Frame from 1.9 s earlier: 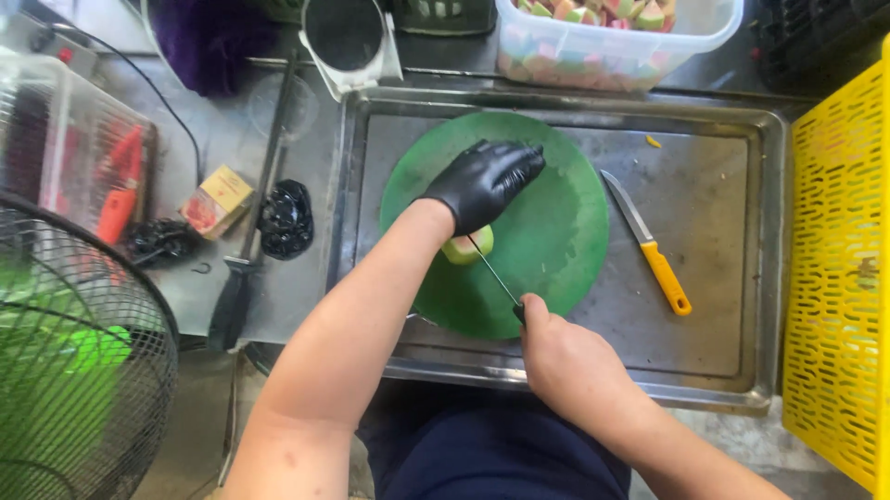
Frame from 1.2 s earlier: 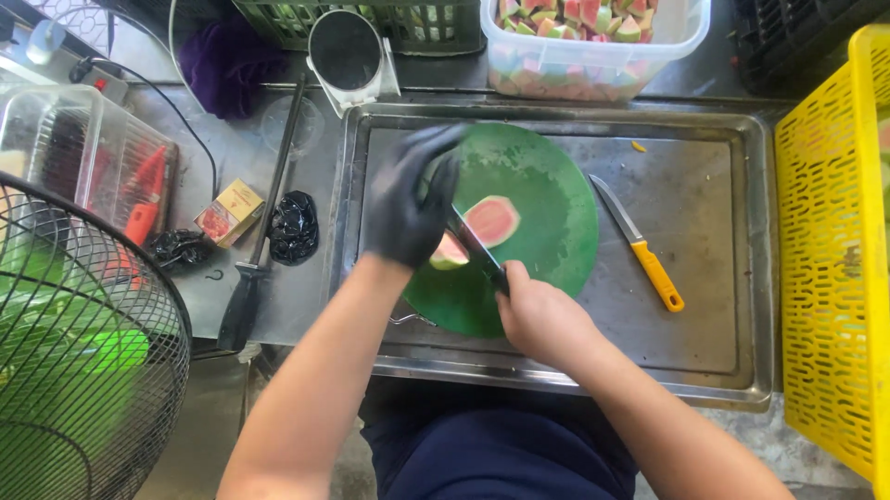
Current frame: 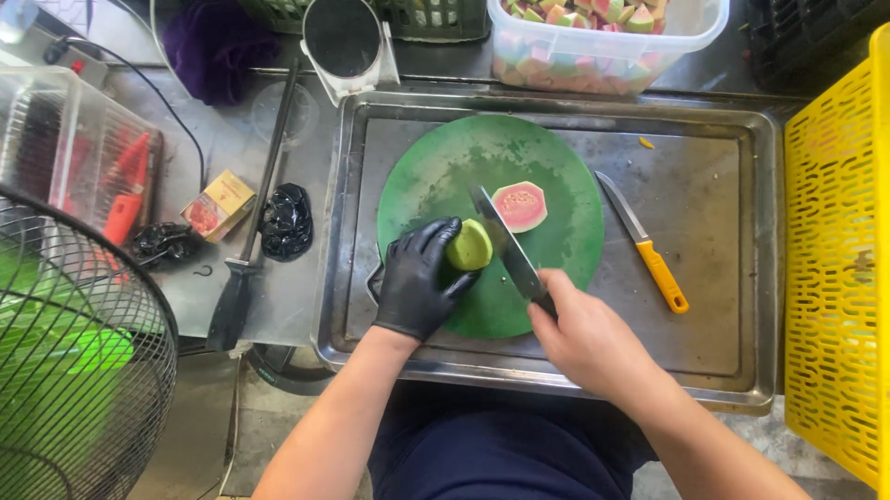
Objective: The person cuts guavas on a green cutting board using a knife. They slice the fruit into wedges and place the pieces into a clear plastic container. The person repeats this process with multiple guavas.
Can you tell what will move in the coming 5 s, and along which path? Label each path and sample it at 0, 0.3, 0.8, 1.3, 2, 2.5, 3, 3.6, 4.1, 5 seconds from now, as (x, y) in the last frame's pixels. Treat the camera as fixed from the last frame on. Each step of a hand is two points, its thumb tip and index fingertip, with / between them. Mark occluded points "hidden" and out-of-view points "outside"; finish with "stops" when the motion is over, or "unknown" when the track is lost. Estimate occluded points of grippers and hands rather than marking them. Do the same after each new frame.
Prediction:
large black-handled kitchen knife: (517, 264) (521, 277) (487, 236) (508, 282) (533, 302) (510, 283) (482, 244) (468, 293) (471, 277) (505, 268)
green guava half with pink flesh: (469, 246) (466, 239) (467, 239) (465, 247) (465, 240) (465, 231) (466, 229) (485, 213) stops
left hand: (475, 273)/(457, 220) (475, 272)/(456, 218) (472, 271)/(457, 219) (474, 274)/(455, 223) (474, 272)/(455, 221) (478, 269)/(444, 210) (471, 270)/(444, 208) (452, 209)/(442, 172) (494, 176)/(489, 152) (503, 161)/(498, 159)
right hand: (532, 309)/(538, 278) (541, 325)/(545, 304) (500, 282)/(518, 283) (522, 324)/(540, 322) (554, 356)/(559, 332) (524, 332)/(532, 308) (494, 285)/(508, 285) (482, 363)/(485, 296) (483, 351)/(491, 292) (527, 325)/(524, 268)

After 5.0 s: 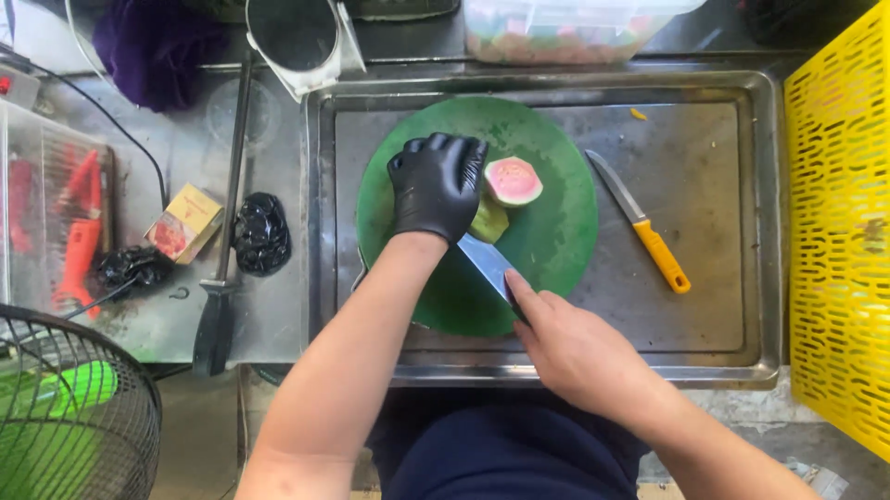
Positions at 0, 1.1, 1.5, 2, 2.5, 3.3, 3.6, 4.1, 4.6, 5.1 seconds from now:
large black-handled kitchen knife: (492, 269) (514, 256) (512, 268) (591, 303) (608, 296) (525, 285) (518, 274) (504, 251) (516, 280) (487, 249)
green guava half with pink flesh: (488, 219) (496, 202) (504, 208) (498, 216) (511, 221) (473, 238) (475, 247) (451, 245) (454, 234) (450, 228)
left hand: (482, 151)/(476, 148) (477, 192)/(473, 154) (461, 269)/(481, 223) (465, 264)/(484, 238) (462, 253)/(485, 224) (465, 271)/(465, 223) (473, 274)/(476, 225) (456, 267)/(444, 227) stops
right hand: (520, 329)/(513, 267) (535, 287)/(554, 278) (535, 308)/(530, 262) (617, 359)/(616, 297) (632, 354)/(631, 305) (547, 339)/(546, 295) (525, 319)/(523, 278) (523, 290)/(530, 268) (535, 331)/(542, 307) (504, 284)/(520, 281)

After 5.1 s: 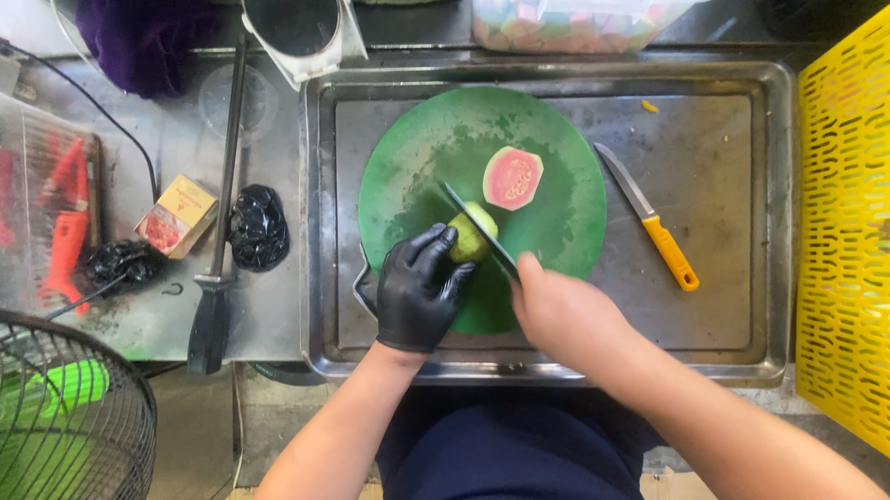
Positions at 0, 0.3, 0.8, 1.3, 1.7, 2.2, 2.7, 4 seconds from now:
large black-handled kitchen knife: (498, 251) (511, 265) (518, 289) (524, 293) (500, 266) (507, 278) (498, 285) (486, 261)
left hand: (466, 267)/(450, 232) (465, 272)/(451, 236) (462, 271)/(448, 240) (464, 269)/(448, 239) (459, 270)/(448, 237) (458, 272)/(447, 241) (461, 268)/(443, 246) (431, 265)/(403, 209)
right hand: (515, 288)/(531, 285) (528, 308)/(545, 305) (542, 343)/(552, 325) (549, 348)/(556, 322) (521, 312)/(536, 308) (526, 324)/(545, 323) (521, 340)/(539, 339) (515, 307)/(516, 259)

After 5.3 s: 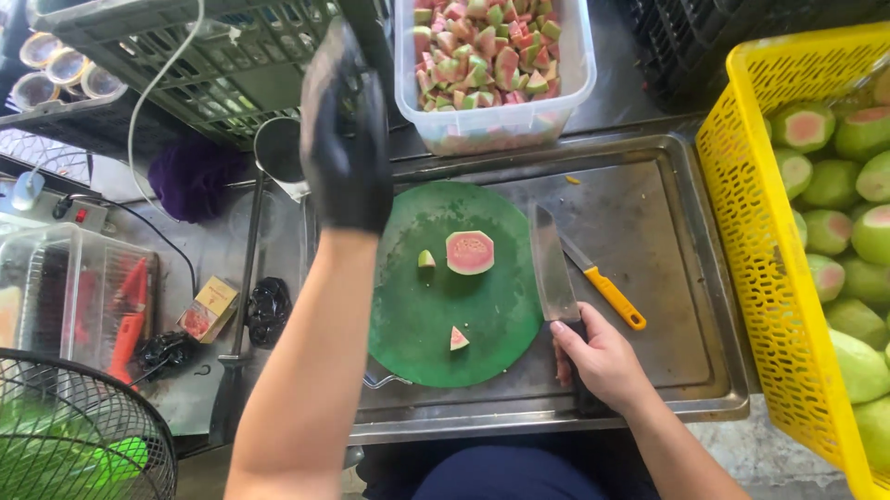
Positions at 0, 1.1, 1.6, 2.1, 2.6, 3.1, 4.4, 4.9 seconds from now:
large black-handled kitchen knife: (555, 285) (547, 284) (549, 295) (541, 297) (545, 294) (554, 290) (508, 265) (651, 258)
small triangular guava piece: (458, 339) (404, 300) hidden hidden hidden hidden hidden hidden
small pink guava chunk: hidden hidden hidden hidden hidden (475, 98) (486, 333) hidden
left hand: (373, 98)/(355, 68) (407, 270)/(403, 265) (467, 16)/(465, 1) (467, 60)/(450, 34) (472, 67)/(441, 52) (472, 123)/(463, 94) (486, 352)/(489, 323) (449, 63)/(419, 34)
right hand: (555, 328)/(553, 331) (549, 333)/(546, 330) (553, 341)/(549, 327) (547, 346)/(540, 330) (550, 343)/(541, 327) (564, 335)/(556, 294) (535, 344)/(556, 272) (630, 293)/(665, 247)

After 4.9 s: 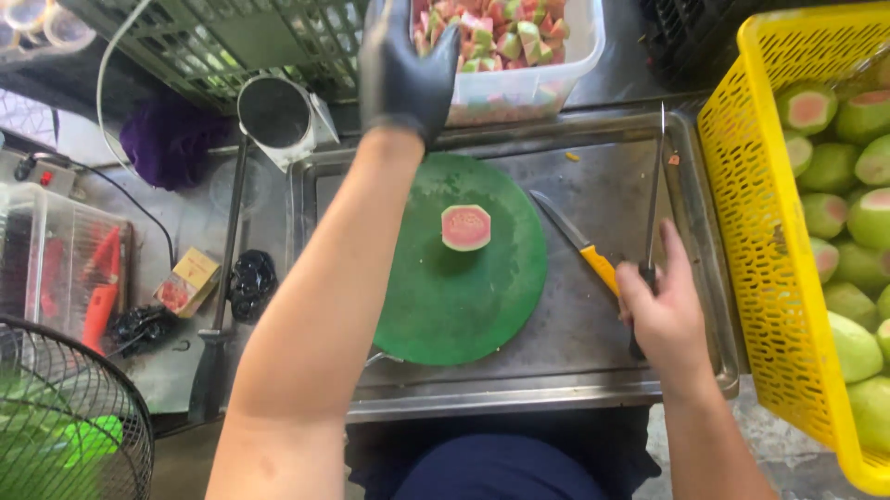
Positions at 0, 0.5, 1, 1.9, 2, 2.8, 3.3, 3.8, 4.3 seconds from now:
large black-handled kitchen knife: (651, 236) (598, 259) (520, 272) (476, 247) (475, 248) (474, 253) (474, 257) (468, 275) (469, 281)
green guava half with pink flesh: (466, 228) (455, 224) (461, 259) (456, 254) stops
left hand: (455, 17)/outside (467, 246)/(452, 196) (469, 288)/(438, 229) (461, 278)/(440, 240) (460, 278)/(440, 239) (512, 174)/(512, 149) (438, 159)/(445, 139) (493, 173)/(489, 156) (495, 180)/(491, 171)
right hand: (628, 271)/(665, 226) (597, 309)/(593, 281) (534, 308)/(541, 287) (492, 282)/(508, 279) (489, 280)/(504, 277) (480, 288)/(499, 286) (483, 298)/(488, 262) (480, 319)/(483, 286) (481, 322)/(484, 289)

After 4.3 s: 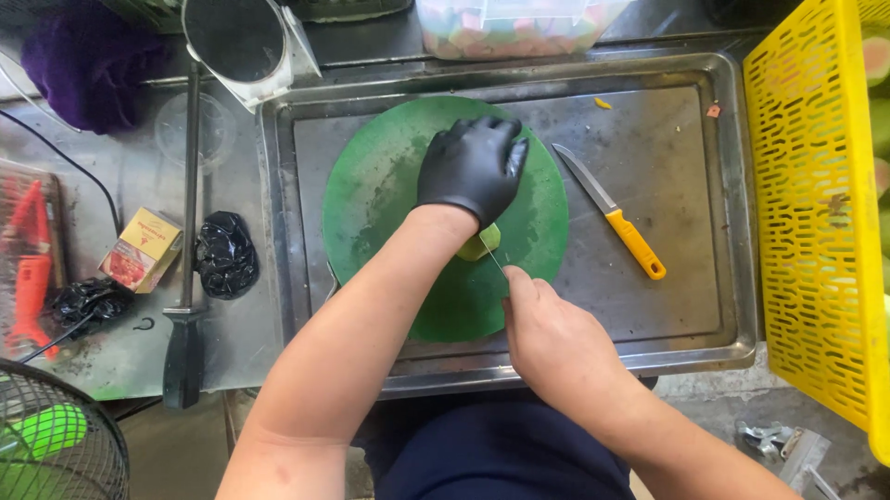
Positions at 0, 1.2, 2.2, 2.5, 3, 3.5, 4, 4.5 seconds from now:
large black-handled kitchen knife: (495, 262) (466, 275) (493, 267) (496, 281) (585, 264) (498, 260) (497, 275) (489, 267)
green guava half with pink flesh: (478, 239) (478, 239) (478, 239) (478, 239) (476, 235) (447, 235) stops
left hand: (522, 141)/(515, 128) (488, 153)/(483, 133) (484, 130)/(485, 123) (451, 160)/(464, 119) (464, 272)/(499, 212) (448, 267)/(438, 213) (445, 264)/(432, 220) (445, 263)/(431, 221)
right hand: (509, 309)/(512, 272) (489, 341)/(489, 284) (510, 307)/(503, 271) (511, 328)/(510, 280) (587, 319)/(582, 279) (519, 307)/(519, 273) (518, 328)/(523, 297) (511, 308)/(527, 303)

